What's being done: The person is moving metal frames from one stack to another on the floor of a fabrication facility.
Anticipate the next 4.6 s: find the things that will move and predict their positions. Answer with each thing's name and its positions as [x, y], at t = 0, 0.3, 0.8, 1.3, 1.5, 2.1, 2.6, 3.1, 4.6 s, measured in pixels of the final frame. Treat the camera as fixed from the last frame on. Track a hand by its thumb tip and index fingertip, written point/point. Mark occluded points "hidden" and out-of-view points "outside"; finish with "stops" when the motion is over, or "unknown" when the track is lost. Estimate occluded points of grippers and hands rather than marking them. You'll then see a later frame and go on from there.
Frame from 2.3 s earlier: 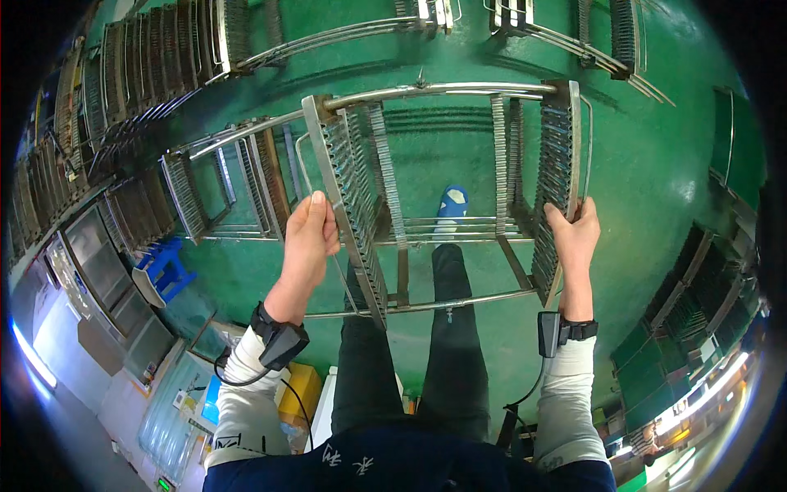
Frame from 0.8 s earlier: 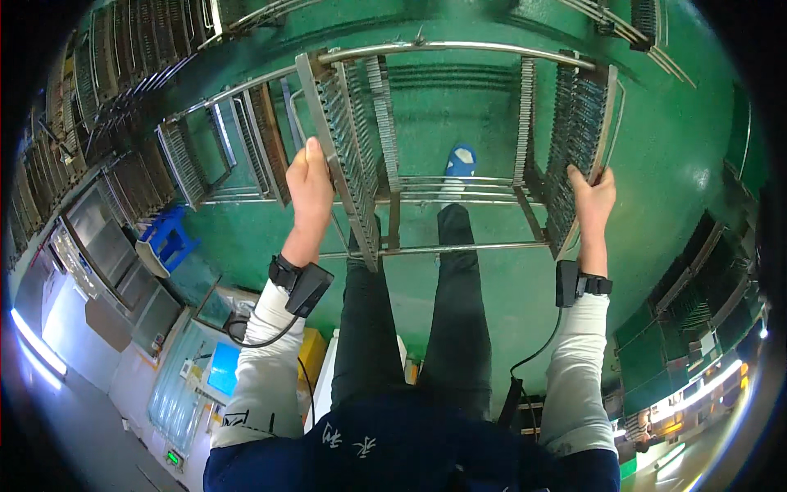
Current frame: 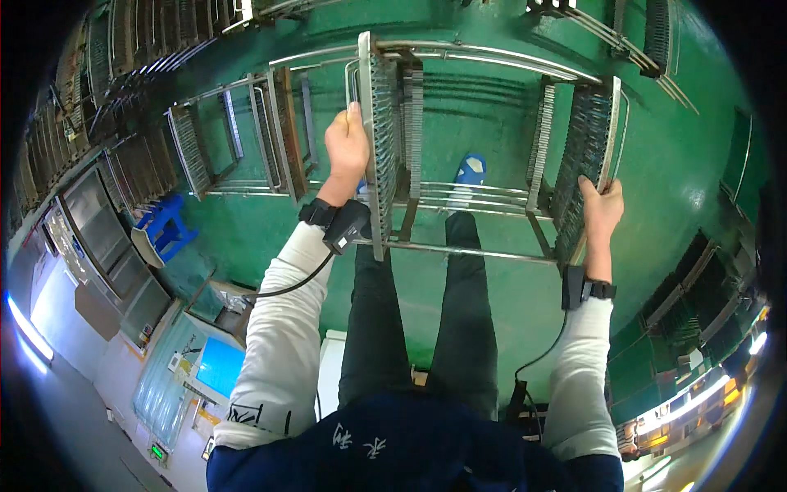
slotted metal rack frame: [486, 150] [483, 151] [484, 135] [483, 140] [488, 138] [483, 126] [507, 135] [514, 149] [468, 120]
left hand: [353, 107]/[357, 129] [359, 127]/[366, 147] [370, 114]/[367, 117] [368, 133]/[358, 118] [373, 129]/[359, 115] [383, 128]/[362, 114] [399, 169]/[396, 181] [376, 143]/[362, 135] [391, 130]/[377, 122]
right hand: [584, 177]/[600, 188] [572, 178]/[587, 194] [562, 165]/[580, 173] [559, 172]/[595, 163] [572, 169]/[602, 165] [574, 167]/[601, 163] [586, 173]/[614, 174] [589, 173]/[616, 169] [388, 155]/[388, 149]

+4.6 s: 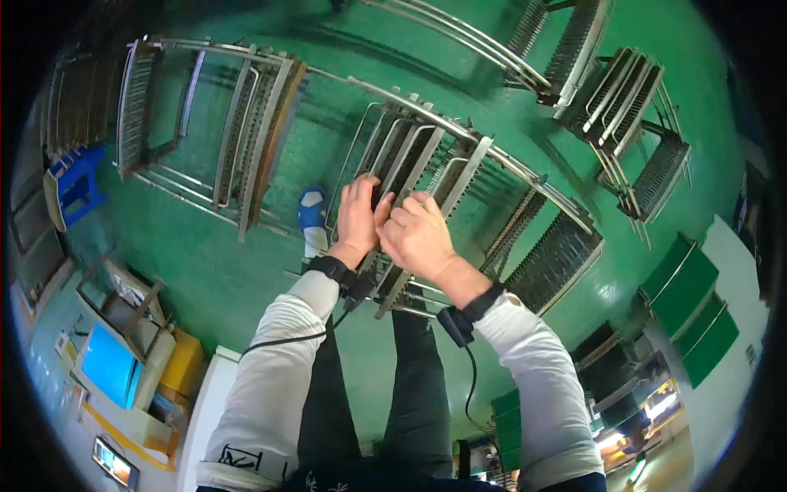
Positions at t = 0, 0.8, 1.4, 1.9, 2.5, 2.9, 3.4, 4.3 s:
slotted metal rack frame: [209, 133] [209, 133] [209, 133] [209, 133] [209, 133] [209, 133] [216, 121] [163, 164]
left hand: [389, 197]/[376, 180] [378, 194]/[367, 183] [389, 210]/[380, 186] [371, 210]/[362, 187] [415, 217]/[399, 188] [251, 170]/[235, 152] [133, 136]/[118, 131] [74, 177]/[73, 196]
right hand: [391, 238]/[393, 231] [438, 186]/[402, 180] [514, 284]/[517, 272] [512, 294]/[513, 290] [473, 271]/[472, 269] [360, 222]/[362, 214] [275, 162]/[298, 159] [191, 234]/[204, 217]

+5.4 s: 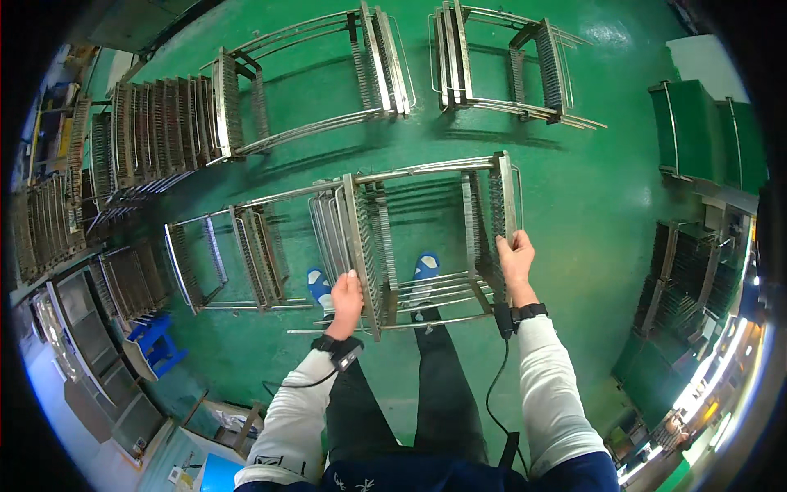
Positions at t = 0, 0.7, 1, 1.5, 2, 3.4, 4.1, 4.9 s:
slotted metal rack frame: [430, 242] [435, 239] [449, 231] [434, 236] stops
slotted metal rack frame with long rods: [221, 261] [221, 261] [221, 261] [221, 261] [227, 256] [234, 277] [217, 278] [200, 303]
slotted metal rack frame with thin rods: hidden hidden hidden hidden hidden [236, 268] [245, 266] [212, 292]
left hand: [353, 271]/[357, 286] [355, 274]/[351, 281] [334, 271]/[332, 280] [208, 299]/[208, 306] [188, 279]/[180, 283] [212, 285]/[210, 287] [238, 257]/[247, 256] [189, 300]/[211, 294]
right hand: [502, 237]/[513, 247] [499, 232]/[512, 232] [520, 215]/[532, 203] [273, 268]/[276, 264] [257, 257]/[272, 247] [255, 246]/[268, 247] [255, 238]/[267, 230] [202, 279]/[218, 270]

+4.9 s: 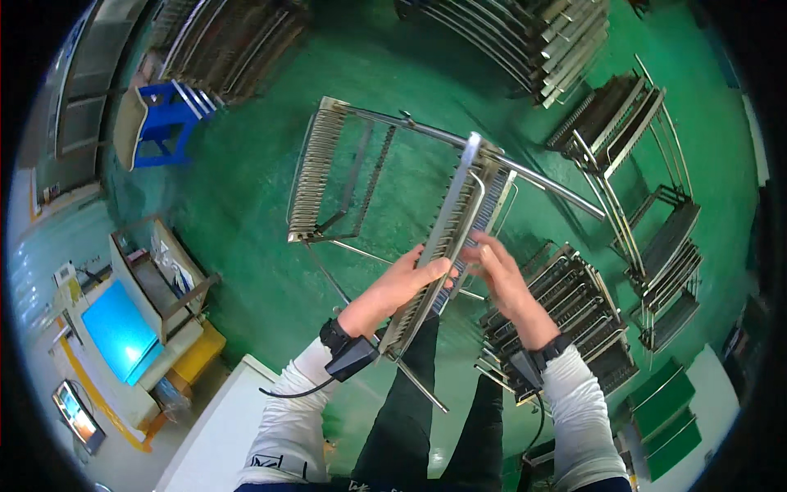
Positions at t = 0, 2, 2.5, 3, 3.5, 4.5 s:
slotted metal rack frame with long rods: [384, 219] [472, 246] [665, 337] [594, 394] [582, 377] [578, 385]
left hand: [447, 260]/[451, 261] [323, 215]/[302, 238] unknown
right hand: [479, 247]/[476, 236] [592, 372]/[589, 320] [629, 434]/[626, 413] [566, 425]/[572, 418] [560, 416]/[564, 402] [597, 426]/[616, 421]

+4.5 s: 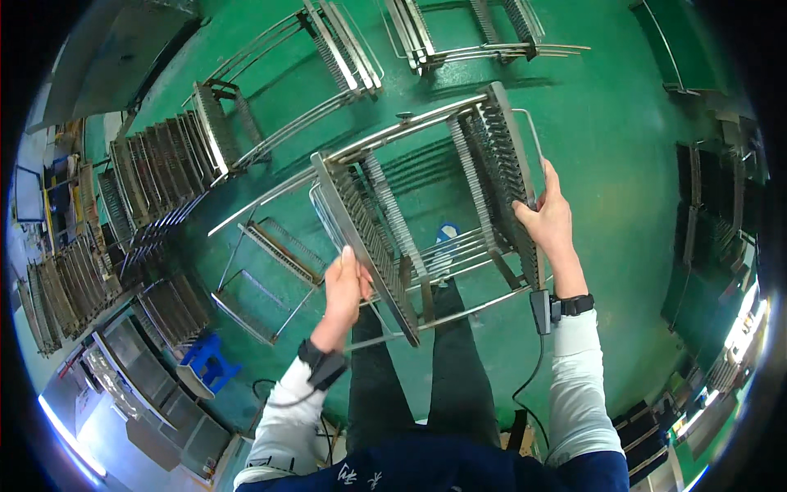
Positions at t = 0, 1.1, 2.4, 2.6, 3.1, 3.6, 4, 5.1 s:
slotted metal rack frame with long rods: [437, 215] [438, 206] [251, 90] [261, 86] [254, 90] [212, 128] [197, 230] [253, 357]
left hand: [347, 249]/[363, 274] [370, 261]/[381, 277] [188, 136]/[202, 144] [196, 132]/[207, 131] [189, 128]/[194, 125] [167, 203]/[176, 209] [209, 310]/[216, 317] [243, 390]/[254, 398]
right hand: [520, 207]/[545, 160] [515, 228]/[532, 209] [313, 58]/[331, 44] [315, 46]/[336, 30] [309, 43]/[333, 30] [305, 65]/[320, 54] [249, 166]/[245, 147] [328, 341]/[332, 338]

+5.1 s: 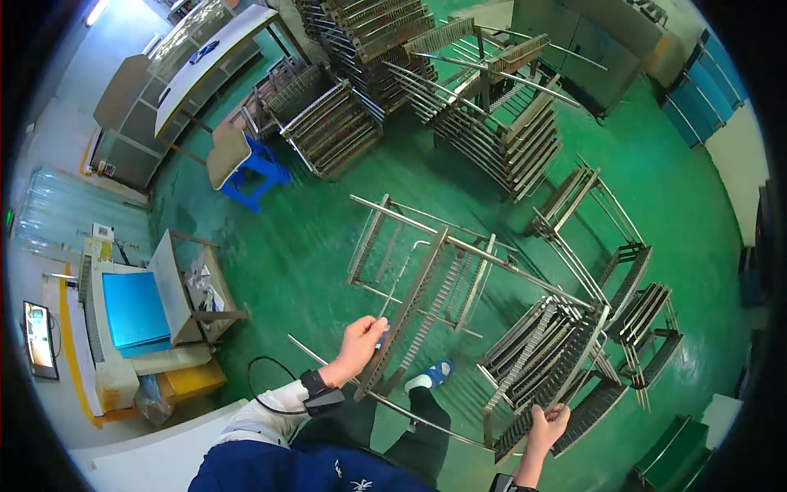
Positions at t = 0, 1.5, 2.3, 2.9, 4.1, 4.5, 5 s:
slotted metal rack frame with long rods: [480, 344] [305, 237] [307, 229] [307, 229] [307, 229] [307, 229] hidden
slotted metal rack frame with thin rods: [422, 264] [422, 264] [422, 264] [432, 267] [580, 269] [604, 388] [584, 393]
left hand: [384, 319]/[378, 336] [253, 238]/[254, 243] [330, 236]/[331, 235] [396, 259]/[386, 258] [587, 184]/[591, 165] [620, 433]/[631, 430] [584, 439]/[588, 439]
right hand: [538, 407]/[552, 411] [346, 245]/[358, 248] [415, 307]/[420, 313] [468, 291]/[481, 299] [527, 315]/[524, 316] [550, 383]/[544, 373] [543, 389]/[547, 379]

